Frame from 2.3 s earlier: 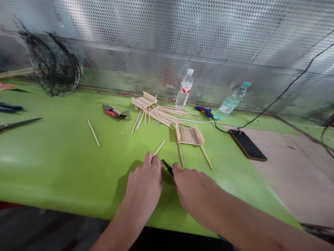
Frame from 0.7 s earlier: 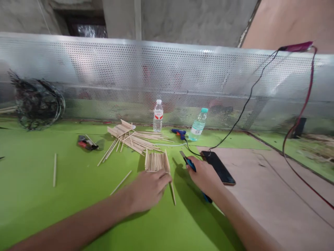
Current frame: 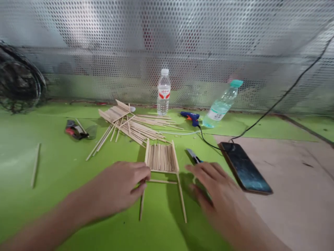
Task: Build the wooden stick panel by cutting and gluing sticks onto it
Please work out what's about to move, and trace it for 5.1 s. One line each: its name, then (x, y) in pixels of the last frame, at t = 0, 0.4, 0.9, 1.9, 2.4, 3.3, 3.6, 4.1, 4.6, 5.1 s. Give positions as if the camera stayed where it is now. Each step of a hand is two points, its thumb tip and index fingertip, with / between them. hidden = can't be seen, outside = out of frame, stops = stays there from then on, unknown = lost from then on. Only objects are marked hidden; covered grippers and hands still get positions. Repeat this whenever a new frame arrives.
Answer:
blue hot glue gun: (191, 117) (191, 117) (191, 117) (192, 117) (197, 122) (217, 139) (206, 146) (201, 155) (204, 156) (203, 158)
left hand: (143, 181)/(146, 189) (146, 186)/(151, 192) (142, 173)/(144, 183) (159, 192)/(170, 188) (163, 200)/(175, 193) (154, 187)/(161, 191) (153, 185)/(159, 188) (155, 184)/(160, 187) (154, 181)/(158, 184) (155, 181)/(159, 185)
right hand: (196, 182)/(185, 169) (188, 187)/(175, 182) (187, 181)/(178, 181) (190, 118)/(193, 116) unknown

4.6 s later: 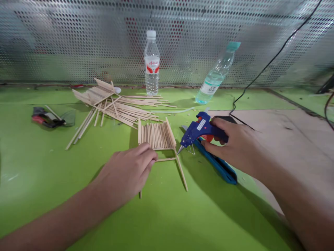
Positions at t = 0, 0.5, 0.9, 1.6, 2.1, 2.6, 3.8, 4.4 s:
right hand: (202, 140)/(209, 133) (203, 142)/(206, 133) (205, 141)/(207, 135) (207, 141)/(208, 134) (208, 140)/(206, 134) (211, 139)/(204, 132) stops

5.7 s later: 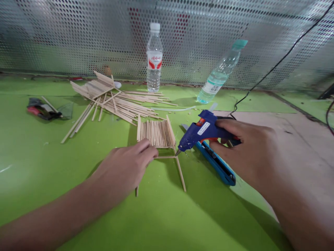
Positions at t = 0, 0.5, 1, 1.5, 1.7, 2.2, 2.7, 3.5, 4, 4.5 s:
blue hot glue gun: (202, 130) (202, 130) (201, 131) (201, 131) (201, 131) (198, 131) (193, 131) (200, 126) (203, 124) hidden
left hand: (146, 157)/(153, 161) (146, 157)/(153, 162) (145, 158)/(153, 162) (145, 158)/(153, 162) (146, 158)/(153, 161) (130, 154)/(133, 163) (136, 159)/(139, 165) (138, 160)/(140, 165) (169, 194)/(172, 167) (180, 227)/(182, 174)
right hand: (213, 136)/(209, 129) (212, 137)/(209, 129) (216, 136)/(207, 127) (216, 136)/(207, 127) (213, 137)/(207, 127) (198, 142)/(205, 129) (189, 144)/(198, 132) (199, 138)/(203, 129) (202, 136)/(206, 127) unknown

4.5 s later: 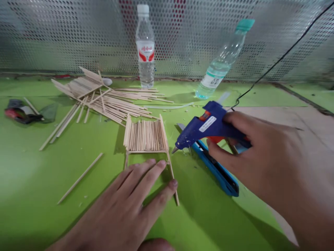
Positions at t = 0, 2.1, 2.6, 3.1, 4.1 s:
blue hot glue gun: hidden (200, 136) (202, 135) (203, 135) (190, 131)
short wooden stick: hidden (161, 163) (151, 163) stops
left hand: (172, 249)/(176, 182) (164, 205)/(157, 180) (115, 156)/(120, 153) (112, 155)/(114, 160) (90, 119)/(99, 124)

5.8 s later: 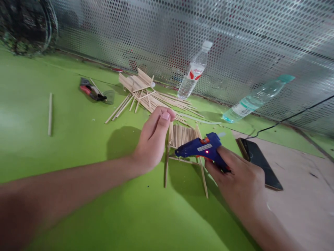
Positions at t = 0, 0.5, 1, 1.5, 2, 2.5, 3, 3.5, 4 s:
blue hot glue gun: (204, 149) (204, 148) (204, 149) (205, 149) (205, 148) (205, 149) (206, 148) (207, 148) (215, 148)
left hand: (171, 112)/(180, 122) (171, 112)/(180, 121) (171, 112)/(181, 121) (170, 112)/(180, 122) (173, 123)/(185, 122) (155, 129)/(179, 131) (157, 133)/(177, 135) (157, 135)/(174, 137) (157, 134)/(176, 138)
right hand: (208, 158)/(207, 151) (208, 157)/(208, 151) (209, 157)/(209, 149) (211, 157)/(209, 149) (214, 158)/(212, 148) (216, 156)/(211, 149) (216, 156)/(211, 148) (216, 156)/(212, 149) (223, 156)/(220, 151)

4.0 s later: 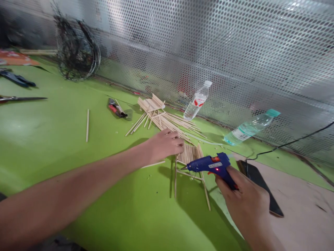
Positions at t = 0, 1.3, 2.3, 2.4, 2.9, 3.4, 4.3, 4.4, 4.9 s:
blue hot glue gun: (214, 166) (316, 184) (273, 177) (272, 176) (267, 173) (267, 174) (257, 175) (256, 175) (261, 180)
wooden stick panel with two legs: (189, 155) (203, 140) (202, 162) (202, 162) (202, 162) (202, 162) (208, 173) (210, 174) (212, 176)
short wooden stick: (189, 176) (214, 133) hidden hidden hidden hidden (223, 146) stops
left hand: (165, 149)/(181, 154) (190, 147)/(190, 148) (202, 165)/(198, 163) (201, 166)/(196, 159) (202, 166)/(200, 163) (203, 166)/(199, 166) (201, 167)/(198, 156) (203, 168)/(203, 161) (199, 166)/(203, 162)
right hand: (221, 174)/(218, 169) (279, 177)/(279, 181) (248, 176)/(254, 182) (250, 176)/(254, 181) (247, 176)/(252, 181) (246, 176)/(251, 181) (247, 179)/(245, 184) (246, 179)/(244, 183) (249, 177)/(249, 186)

